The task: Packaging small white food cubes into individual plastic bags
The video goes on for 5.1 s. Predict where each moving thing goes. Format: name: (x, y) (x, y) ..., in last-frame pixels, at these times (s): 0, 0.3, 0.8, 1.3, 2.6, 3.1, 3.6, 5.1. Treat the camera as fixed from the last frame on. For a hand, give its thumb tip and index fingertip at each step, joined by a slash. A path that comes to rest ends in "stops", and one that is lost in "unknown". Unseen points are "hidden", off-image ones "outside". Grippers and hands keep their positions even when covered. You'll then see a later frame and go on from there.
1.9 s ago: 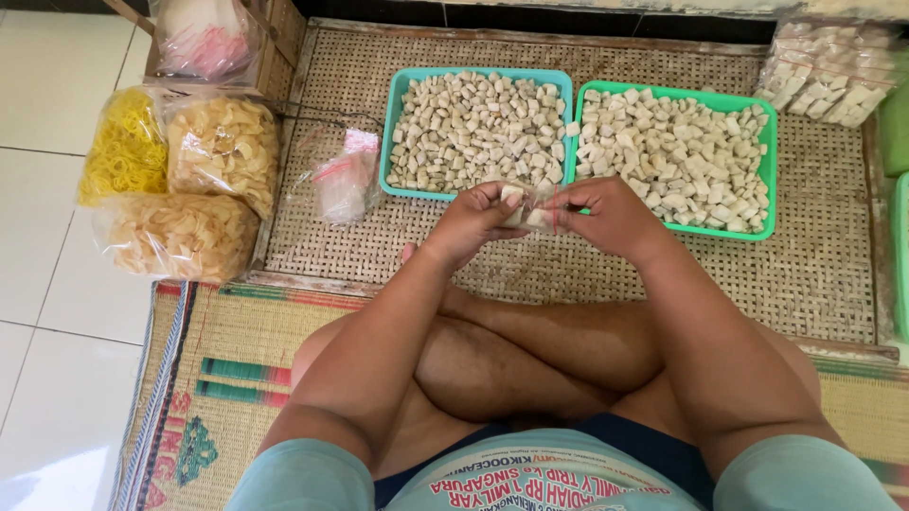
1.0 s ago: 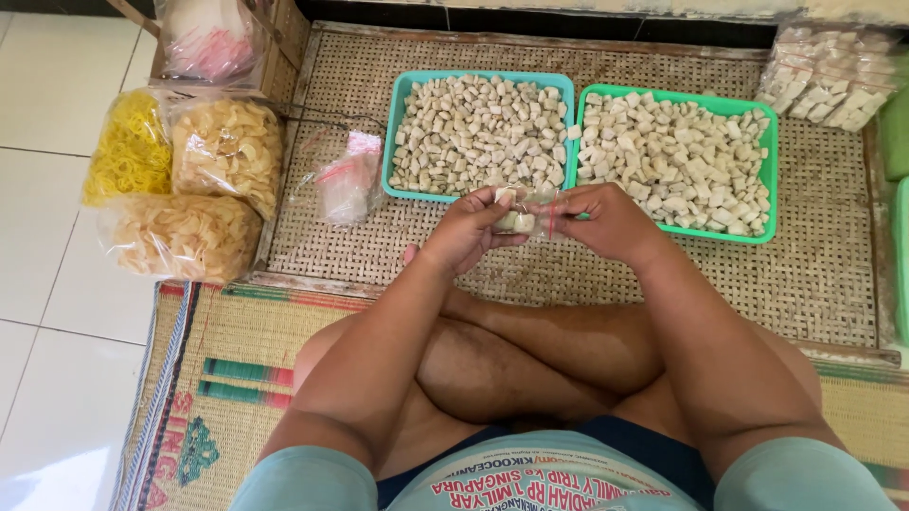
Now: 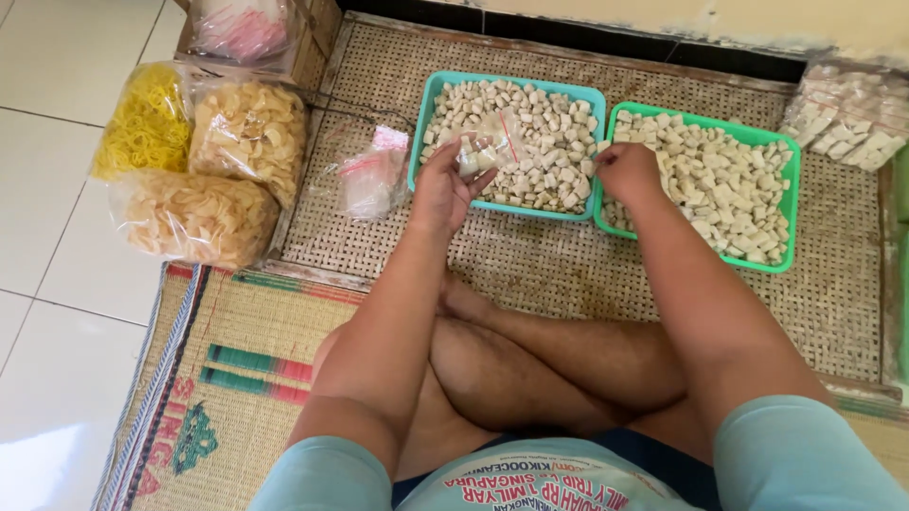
small clear zip bag of white cubes: (486, 146) (495, 145) (500, 147) (518, 164) (566, 215) (567, 216) (560, 213) (498, 160)
small white food cube: hidden hidden hidden (589, 163) (601, 215) (573, 209) (564, 205) hidden
left hand: (455, 142)/(469, 136) (460, 139)/(472, 134) (466, 140)/(472, 138) (488, 150)/(495, 147) (551, 199)/(560, 195) (563, 211)/(561, 197) (570, 218)/(562, 201) (492, 151)/(489, 147)
right hand: (601, 168)/(594, 162) (581, 174)/(579, 166) (570, 182)/(566, 174) (603, 164)/(594, 151) (595, 215)/(600, 202) (585, 222)/(592, 213) (580, 230)/(584, 220) (603, 180)/(601, 173)

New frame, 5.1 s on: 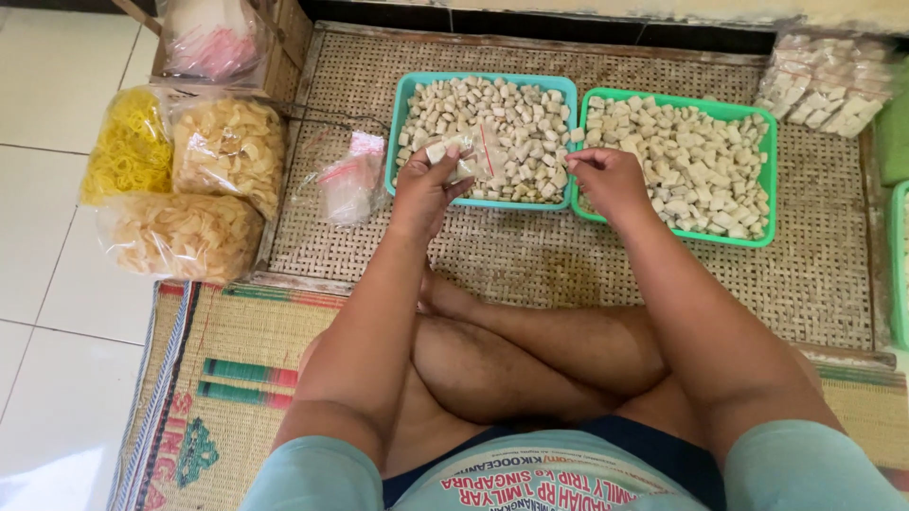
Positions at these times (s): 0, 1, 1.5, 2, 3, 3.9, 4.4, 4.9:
small clear zip bag of white cubes: (463, 156) (473, 149) (477, 152) (481, 155) (491, 167) (523, 189) stops
small white food cube: hidden hidden hidden hidden (545, 151) (536, 177) stops
left hand: (456, 147)/(454, 144) (462, 141)/(460, 138) (467, 143)/(465, 141) (473, 145)/(471, 143) (482, 154)/(481, 153) (519, 183)/(514, 177) (522, 185)/(513, 177) (525, 189)/(517, 183)
right hand: (570, 167)/(568, 160) (535, 161)/(542, 155) (543, 166)/(539, 156) (537, 163)/(534, 158) (550, 163)/(554, 149) (541, 185)/(550, 178) (540, 190)/(543, 176) (541, 193)/(545, 179)

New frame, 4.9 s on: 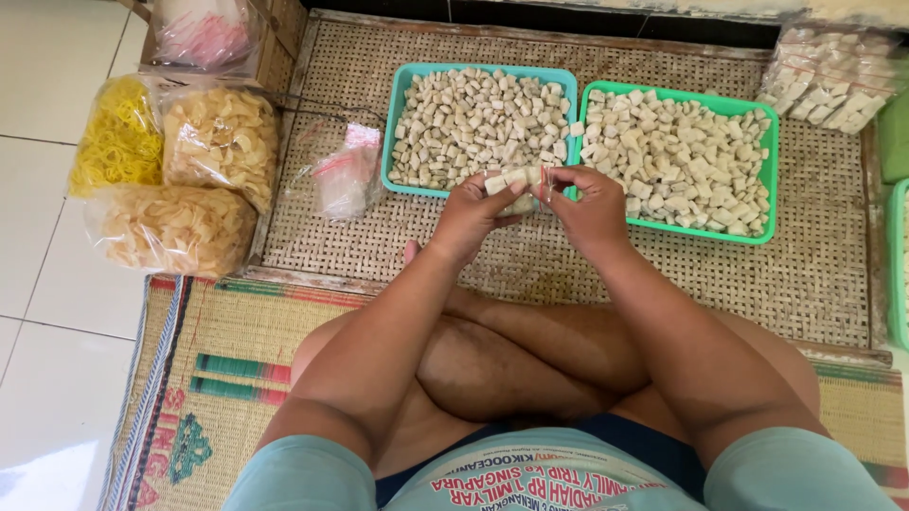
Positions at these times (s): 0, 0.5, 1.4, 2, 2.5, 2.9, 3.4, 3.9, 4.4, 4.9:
small clear zip bag of white cubes: (520, 187) (516, 189) (520, 192) (516, 200) (513, 189) (474, 158) (474, 156) (480, 159) (498, 176) (504, 184)
small white food cube: hidden hidden hidden hidden hidden hidden hidden (543, 165) (531, 179) (518, 200)
left hand: (524, 184)/(516, 177) (521, 183)/(513, 179) (533, 209)/(520, 185) (536, 200)/(519, 188) (526, 187)/(507, 180) (483, 157)/(466, 151) (483, 154)/(463, 147) (487, 161)/(471, 151) (505, 177)/(491, 163) (511, 186)/(499, 170)
right hand: (540, 189)/(544, 174) (542, 197)/(539, 189) (538, 200)/(547, 198) (536, 202)/(537, 204) (541, 200)/(533, 191) (575, 179)/(569, 168) (553, 190)/(548, 181) (541, 169)/(543, 152) (534, 181)/(536, 166) (530, 201)/(526, 190)

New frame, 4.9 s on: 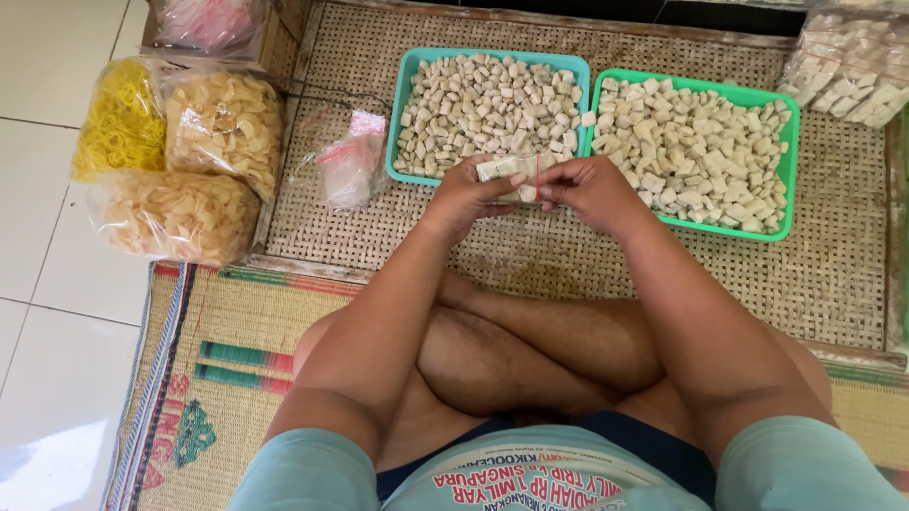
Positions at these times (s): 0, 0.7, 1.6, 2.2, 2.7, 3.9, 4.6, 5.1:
small clear zip bag of white cubes: (513, 176) (510, 174) (471, 141) (494, 152) (521, 177) (523, 210) (525, 203) (611, 189)
left hand: (520, 179)/(507, 162) (511, 168)/(508, 164) (466, 127)/(467, 125) (487, 141)/(490, 141) (516, 162)/(515, 163) (532, 184)/(527, 180) (522, 168)/(516, 167) (507, 189)/(503, 187)
right hand: (539, 194)/(535, 183) (555, 191)/(541, 175) (533, 169)/(533, 163) (556, 156)/(558, 142) (551, 171)/(555, 158) (543, 200)/(540, 194) (537, 181)/(536, 173) (624, 174)/(624, 165)

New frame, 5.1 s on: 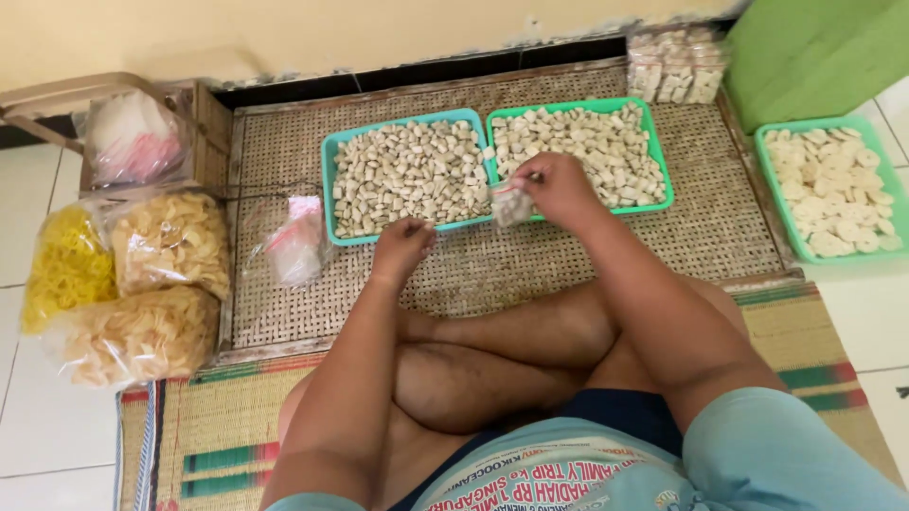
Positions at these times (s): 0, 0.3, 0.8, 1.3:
small clear zip bag of white cubes: (511, 203) (631, 183) (720, 165) (708, 121)
left hand: (433, 227)/(430, 227) (448, 250)/(443, 259) (454, 243)/(439, 247) (462, 232)/(463, 239)
right hand: (517, 189)/(514, 182) (645, 162)/(645, 157) (742, 143)/(744, 142) (732, 109)/(725, 105)

